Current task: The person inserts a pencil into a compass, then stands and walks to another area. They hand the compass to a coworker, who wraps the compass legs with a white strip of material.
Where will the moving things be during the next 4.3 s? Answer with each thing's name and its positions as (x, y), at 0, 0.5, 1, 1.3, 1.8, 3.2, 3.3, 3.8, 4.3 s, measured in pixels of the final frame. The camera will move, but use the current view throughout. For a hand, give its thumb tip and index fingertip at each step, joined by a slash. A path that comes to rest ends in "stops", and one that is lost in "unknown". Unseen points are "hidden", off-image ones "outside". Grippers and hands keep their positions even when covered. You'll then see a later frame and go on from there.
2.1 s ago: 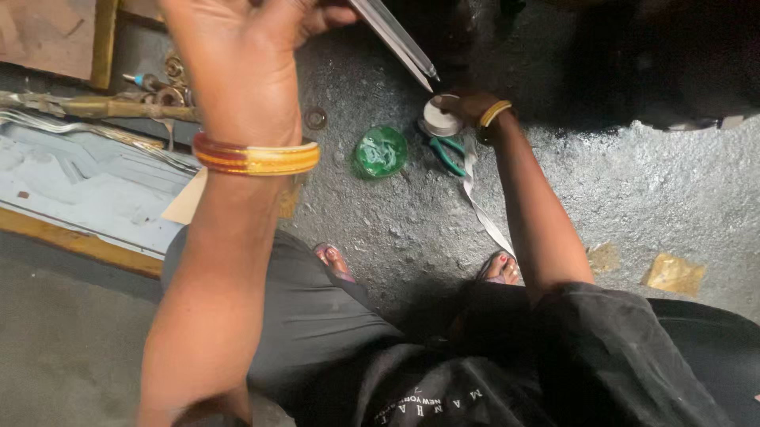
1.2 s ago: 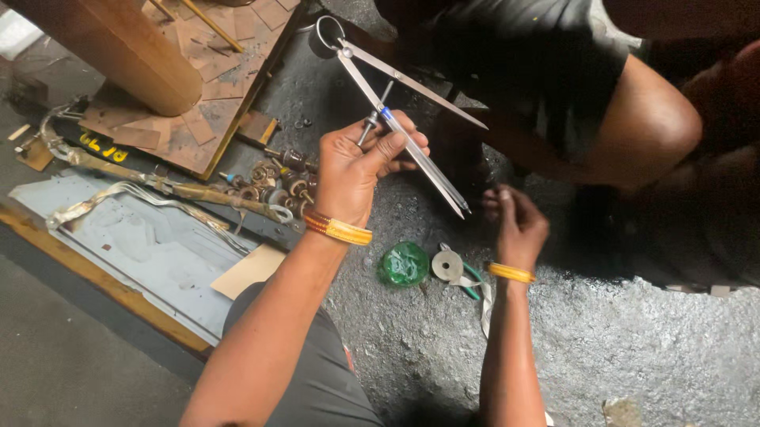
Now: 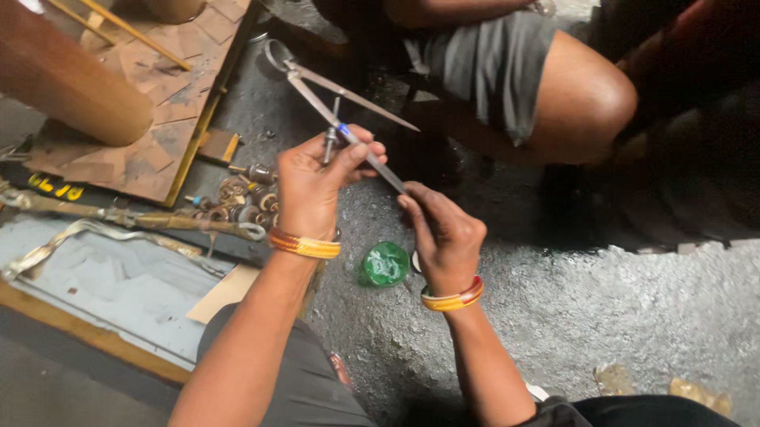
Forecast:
metal compass with blue-capped pen: (341, 121) (349, 124) (349, 127) (348, 128) (356, 126) (399, 122) (400, 123) (452, 202) hidden
left hand: (364, 146)/(367, 137) (370, 148)/(374, 135) (369, 149)/(374, 142) (369, 151)/(374, 144) (379, 149)/(385, 145) (415, 154)/(419, 144) (416, 153)/(421, 147) unknown
right hand: (404, 200)/(408, 187) (409, 200)/(415, 189) (405, 204)/(412, 190) (405, 204)/(414, 191) (419, 204)/(426, 192) (448, 198)/(450, 188) (448, 200)/(448, 192) (452, 211)/(457, 205) (435, 265)/(446, 254)

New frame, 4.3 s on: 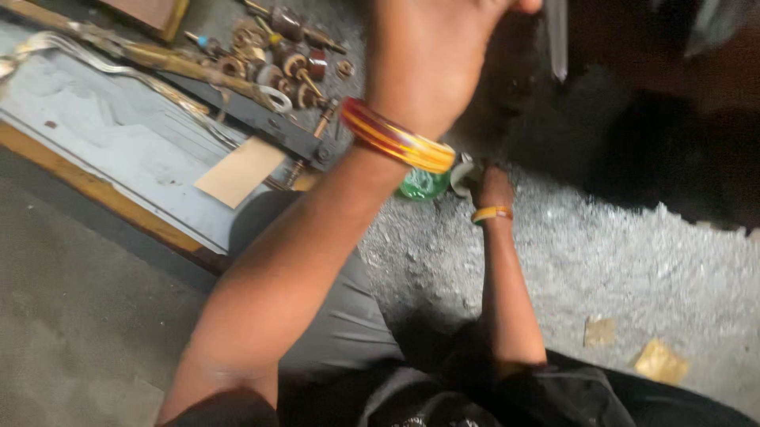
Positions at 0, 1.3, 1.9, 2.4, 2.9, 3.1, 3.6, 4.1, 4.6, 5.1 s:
roll of white cloth tape: (464, 178) outside outside outside hidden hidden hidden hidden hidden hidden
right hand: (468, 182)/(483, 174) outside outside outside (646, 135)/(678, 88) (590, 133)/(603, 92) (626, 123)/(595, 93) (644, 121)/(599, 91) (622, 126)/(607, 100) (619, 126)/(606, 100)

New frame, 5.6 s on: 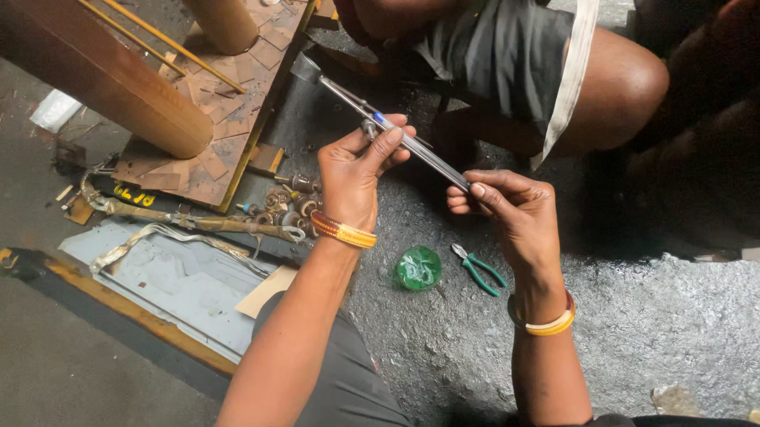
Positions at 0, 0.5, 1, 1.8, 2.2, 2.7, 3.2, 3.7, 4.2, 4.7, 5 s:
metal compass with blue-capped pen: (376, 116) (383, 117) (382, 118) (400, 124) (405, 131) (370, 148) (451, 222) (448, 199) (446, 183) (442, 151) (445, 146)
left hand: (397, 131)/(401, 119) (401, 130)/(405, 121) (404, 131)/(409, 125) (427, 141)/(428, 131) (432, 148)/(431, 137) (379, 183)/(395, 168) (421, 232)/(432, 218) (449, 216)/(457, 203) (450, 200)/(446, 192) (449, 173)/(444, 164) (452, 168)/(451, 157)
right hand: (477, 187)/(467, 175) (470, 188)/(465, 176) (473, 183)/(469, 172) (490, 176)/(489, 164) (496, 179)/(495, 172) (482, 168)/(480, 157) (511, 202)/(516, 200) (518, 190)/(505, 179) (545, 181)/(538, 166) (547, 157)/(544, 146) (554, 149)/(549, 137)

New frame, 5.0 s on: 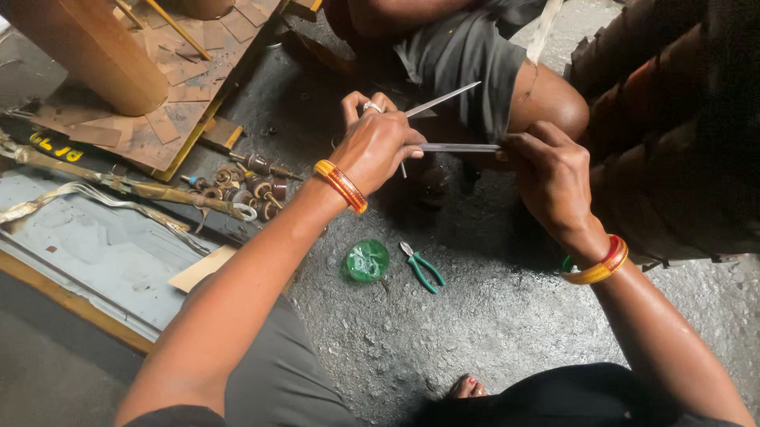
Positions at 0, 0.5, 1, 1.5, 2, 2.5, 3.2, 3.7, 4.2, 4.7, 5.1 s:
metal compass with blue-capped pen: (418, 135) (419, 130) (420, 121) (425, 121) (428, 116) (424, 121) (425, 125) (426, 124) (424, 123) (427, 130) (418, 133)
left hand: (421, 157)/(421, 148) (421, 148)/(419, 143) (415, 140)/(416, 139) (421, 139)/(423, 136) (427, 131)/(427, 129) (422, 140)/(422, 138) (427, 146)/(425, 142) (426, 146)/(424, 141) (423, 145)/(423, 139) (426, 150)/(427, 145) (416, 155)/(416, 149)

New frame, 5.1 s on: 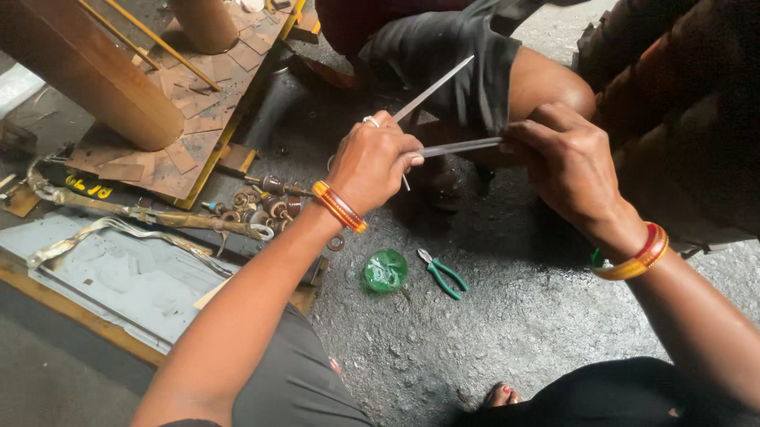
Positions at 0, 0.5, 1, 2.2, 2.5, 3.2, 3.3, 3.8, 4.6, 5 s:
metal compass with blue-capped pen: (417, 138) (412, 126) (433, 104) (436, 89) (427, 91) stops
left hand: (418, 160)/(417, 154) (409, 144)/(406, 139) (419, 117)/(418, 120) (428, 87)/(422, 104) (421, 90)/(417, 105) stops
right hand: (509, 145)/(508, 131) (507, 149)/(498, 138) (534, 102)/(523, 89) (525, 80)/(521, 82) (516, 65)/(507, 57) (528, 59)/(518, 52) (531, 58)/(520, 54) (537, 55)/(527, 53) (528, 57)/(520, 61) (526, 60)/(518, 67)

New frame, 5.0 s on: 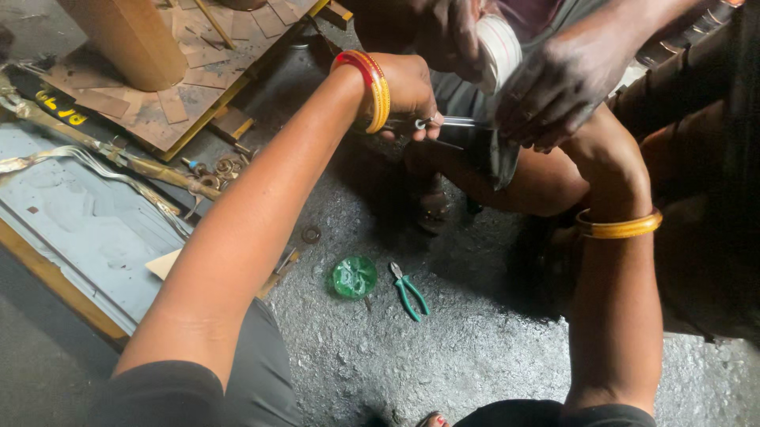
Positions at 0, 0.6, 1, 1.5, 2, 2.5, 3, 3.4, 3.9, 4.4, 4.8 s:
left hand: (441, 122)/(431, 137) (429, 106)/(418, 106) (431, 108)/(417, 108) (419, 97)/(408, 97) (448, 114)/(439, 131) (450, 114)/(440, 130) (443, 115)/(434, 129) (436, 107)/(427, 120) (439, 101)/(441, 106) (449, 115)/(437, 129) (453, 119)/(440, 137)
right hand: (545, 117)/(536, 121) (554, 118)/(546, 91) (544, 115)/(537, 101) (556, 89)/(544, 122) (548, 103)/(538, 117) (540, 100)/(535, 103) (532, 112)/(528, 115) (529, 115)/(528, 126) (547, 105)/(540, 110) (543, 111)/(546, 114) (541, 117)/(538, 115)

